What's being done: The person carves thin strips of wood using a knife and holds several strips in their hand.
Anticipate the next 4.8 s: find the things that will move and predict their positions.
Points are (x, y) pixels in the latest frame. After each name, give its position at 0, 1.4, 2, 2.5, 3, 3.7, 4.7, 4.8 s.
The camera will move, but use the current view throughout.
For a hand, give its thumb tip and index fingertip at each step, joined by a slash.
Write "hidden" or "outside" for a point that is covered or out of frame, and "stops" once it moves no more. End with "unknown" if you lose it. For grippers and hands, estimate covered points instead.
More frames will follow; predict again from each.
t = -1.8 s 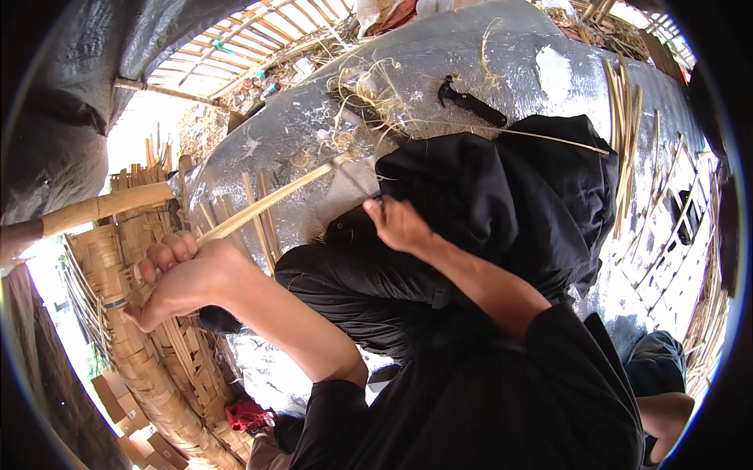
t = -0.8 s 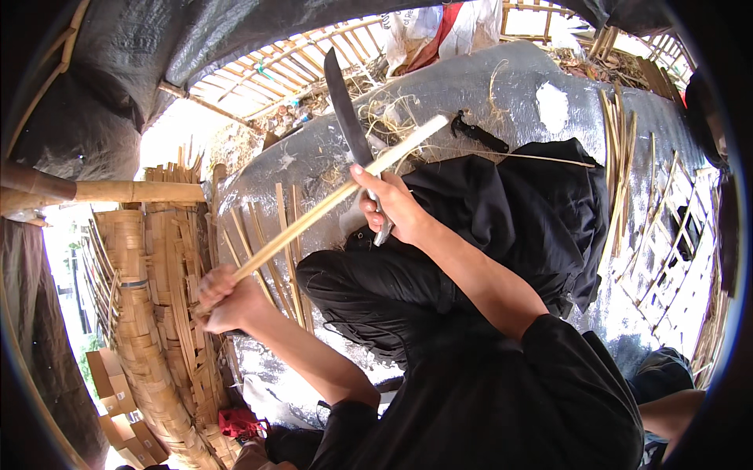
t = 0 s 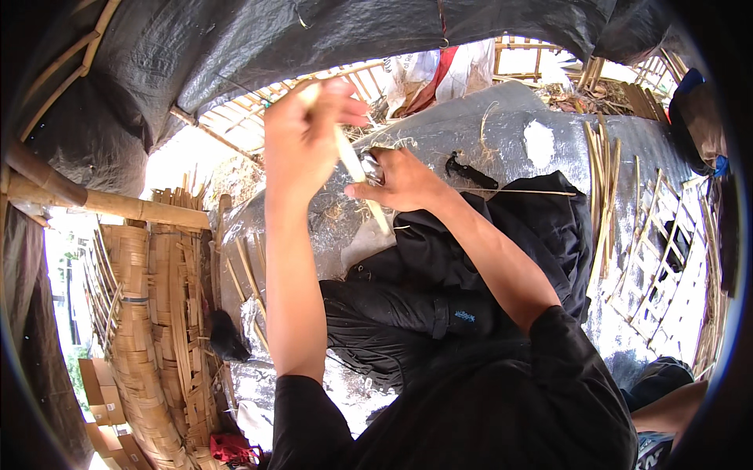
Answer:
long knife with metal handle: (369, 162) (337, 219) (332, 224) (337, 228) (345, 230) (272, 203) (297, 211) (364, 225)
pale flat bamboo strip: (351, 161) (322, 197) (307, 209) (305, 212) (304, 205) (304, 204) stops
left hand: (331, 82)/(343, 88) (223, 206)/(258, 221) (205, 226)/(234, 239) (206, 233)/(234, 244) (201, 216)/(230, 231) (197, 230)/(226, 200) (199, 213)/(234, 208) (198, 211)/(234, 206)
right hand: (350, 190)/(371, 169) (361, 240)/(375, 251) (359, 244)/(371, 253) (363, 244)/(377, 250) (371, 239)/(381, 248) (321, 247)/(340, 259) (358, 246)/(370, 254) (384, 239)/(394, 255)

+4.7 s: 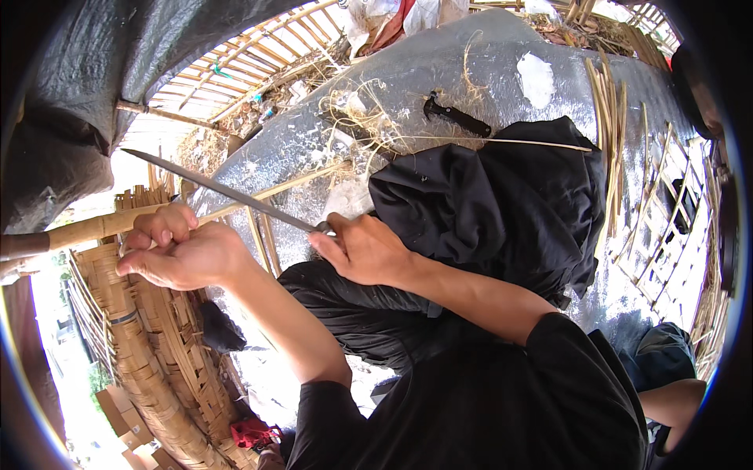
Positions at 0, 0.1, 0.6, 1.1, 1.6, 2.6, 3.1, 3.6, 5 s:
long knife with metal handle: (245, 199) (331, 195) (341, 197) (192, 176) (214, 194) (315, 201) (319, 175) (310, 197) (324, 184)
pale flat bamboo strip: (241, 203) (242, 201) (238, 200) (228, 196) (241, 214) (248, 220) (254, 213) (245, 219) (246, 210)
left hand: (115, 267)/(153, 242) (114, 264)/(153, 238) (108, 255)/(143, 230) (107, 245)/(134, 201) (117, 249)/(154, 265) (125, 282)/(158, 300) (120, 279)/(151, 297) (121, 274)/(146, 297) (122, 270)/(139, 291)
right hand: (323, 231)/(343, 230) (357, 210)/(373, 223) (362, 216)/(372, 218) (263, 223)/(299, 238) (282, 244)/(307, 257) (339, 229)/(345, 232) (350, 210)/(365, 217) (335, 211)/(356, 221) (358, 214)/(375, 223)

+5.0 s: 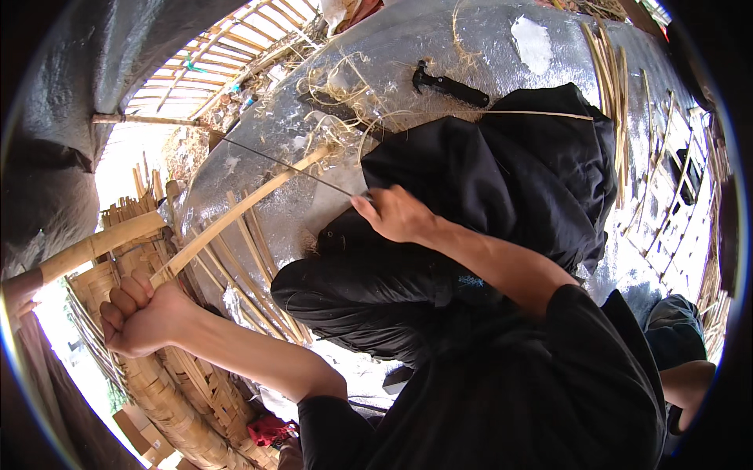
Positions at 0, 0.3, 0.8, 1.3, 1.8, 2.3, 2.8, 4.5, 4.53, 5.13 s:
long knife with metal handle: (308, 175) (292, 195) (327, 177) (348, 158) (341, 186) (346, 181) (351, 155) (336, 66) (335, 66) (276, 197)
pale flat bamboo strip: (224, 221) (222, 223) (227, 227) (232, 229) (231, 233) (226, 235) (229, 236) (173, 207) (181, 215) (221, 260)
left hand: (106, 311)/(126, 329) (106, 317)/(130, 333) (115, 324)/(137, 338) (129, 326)/(145, 336) (123, 321)/(134, 325) (116, 316)/(129, 320) (121, 329)/(145, 336) (122, 209)/(127, 188) (106, 224)/(112, 201) (153, 381)/(180, 311)
right hand: (348, 205)/(368, 211) (325, 208)/(345, 210) (345, 188)/(364, 201) (371, 188)/(391, 200) (365, 201)/(385, 209) (380, 192)/(395, 209) (379, 187)/(399, 206) (356, 144)/(365, 144) (358, 142)/(367, 142) (330, 222)/(352, 226)

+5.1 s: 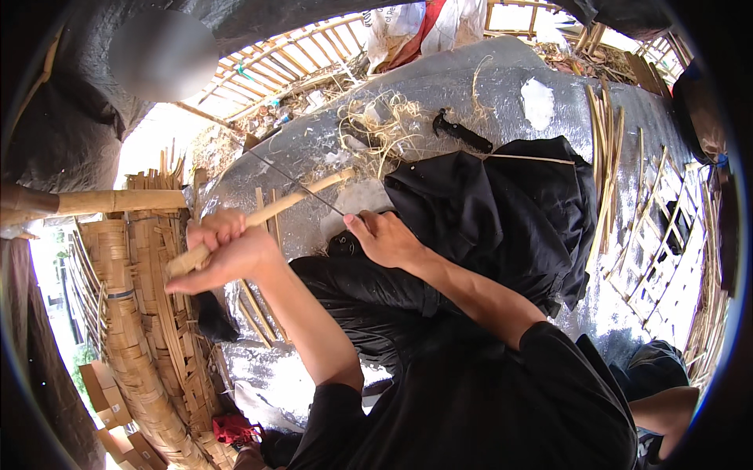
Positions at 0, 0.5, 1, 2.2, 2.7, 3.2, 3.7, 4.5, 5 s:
long knife with metal handle: (308, 192) (337, 208) (316, 201) (358, 189) (329, 210) (363, 191) (374, 196) (366, 190) (366, 190)
pale flat bamboo strip: (265, 214) (269, 226) (269, 234) (266, 235) (265, 244) (271, 238) (278, 234) (327, 224) (353, 212)
left hand: (167, 296)/(213, 249) (184, 261)/(210, 279) (191, 275)/(215, 292) (200, 272)/(216, 286) (198, 281)/(218, 297) (200, 277)/(218, 295) (211, 267)/(228, 285) (180, 285)/(188, 300) (240, 262)/(252, 259)
right hand: (348, 219)/(364, 232) (360, 220)/(375, 236) (358, 215)/(374, 230) (363, 202)/(371, 220) (344, 215)/(362, 225) (368, 206)/(383, 221) (419, 246)/(425, 238) (405, 181)/(405, 152) (458, 143)/(456, 162)

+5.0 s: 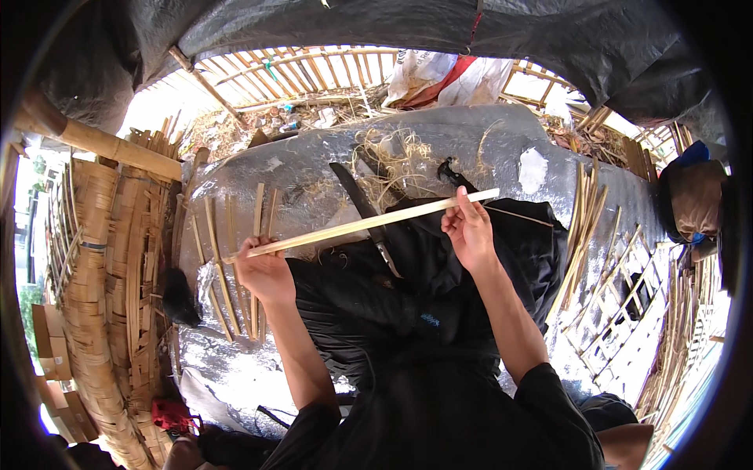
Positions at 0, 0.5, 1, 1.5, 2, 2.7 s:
pale flat bamboo strip: (362, 224) (374, 239) (448, 236) (531, 183) hidden hidden
tan narrow bamboo strip: (269, 233) (269, 233) (269, 233) (269, 233) (269, 233) (230, 221)
left hand: (241, 244)/(253, 243) (275, 245)/(281, 242) (399, 218)/(404, 221) (367, 226)/(366, 217) (267, 301)/(260, 302) (254, 286)/(255, 280)
right hand: (464, 189)/(458, 204) (432, 272)/(444, 255) (493, 265)/(507, 251) (543, 230)/(551, 239) (575, 245)/(588, 242) (388, 246)/(390, 224)

